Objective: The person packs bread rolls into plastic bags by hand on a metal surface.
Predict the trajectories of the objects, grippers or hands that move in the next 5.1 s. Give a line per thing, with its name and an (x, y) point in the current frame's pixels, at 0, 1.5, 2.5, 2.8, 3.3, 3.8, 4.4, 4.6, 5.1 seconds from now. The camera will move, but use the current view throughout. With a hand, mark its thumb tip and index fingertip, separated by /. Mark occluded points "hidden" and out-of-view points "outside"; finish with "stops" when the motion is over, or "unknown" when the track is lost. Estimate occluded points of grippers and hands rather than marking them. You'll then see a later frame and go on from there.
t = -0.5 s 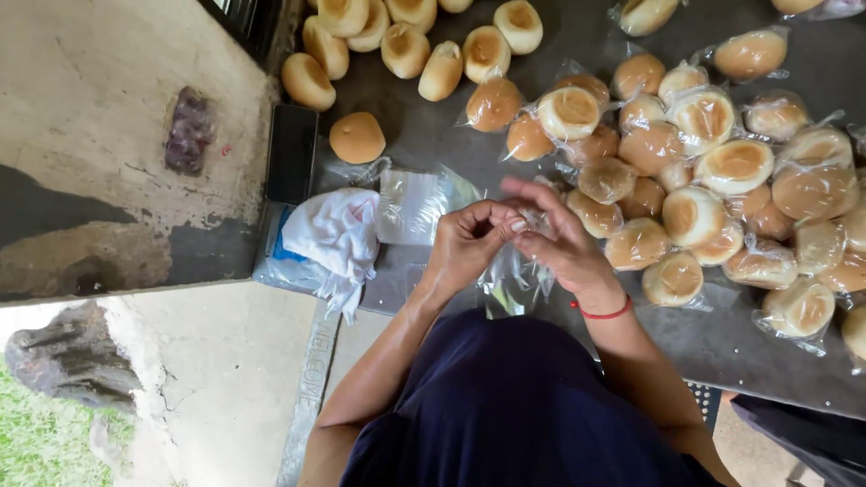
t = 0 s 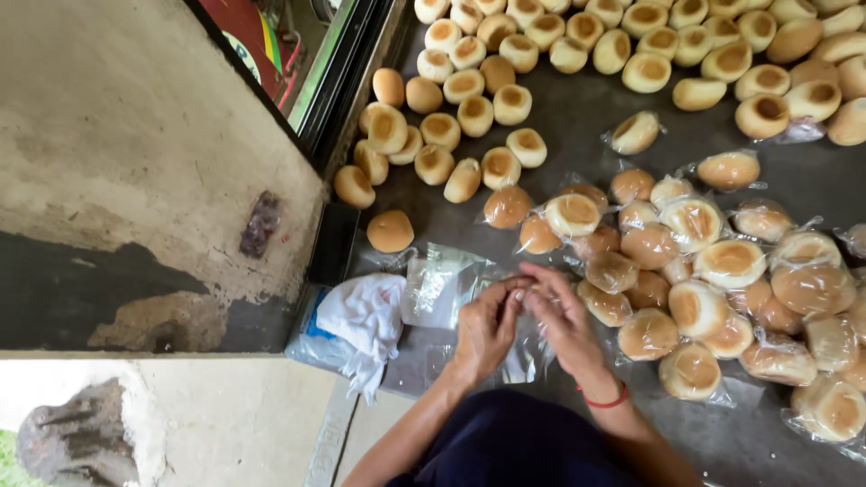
clear plastic bag: (517, 345) (487, 381) (519, 324) (510, 308) (505, 324) (416, 317) (422, 322) (445, 321) (470, 309)
round golden bread roll: (390, 231) (390, 231) (390, 231) (390, 231) (390, 231) (390, 231) (402, 254) (445, 257) (489, 265)
left hand: (521, 292)/(524, 280) (467, 297)/(484, 303) (508, 289)/(513, 291) (486, 279)/(499, 278) (501, 288)/(504, 292) (363, 307)/(366, 297) (395, 282)/(363, 256) (431, 279)/(413, 244) (474, 277)/(470, 229)
right hand: (532, 295)/(527, 272) (462, 334)/(477, 337) (517, 303)/(523, 289) (520, 298)/(527, 301) (512, 288)/(518, 283) (385, 214)/(406, 209) (407, 256)/(401, 228) (447, 268)/(446, 235) (500, 290)/(497, 246)

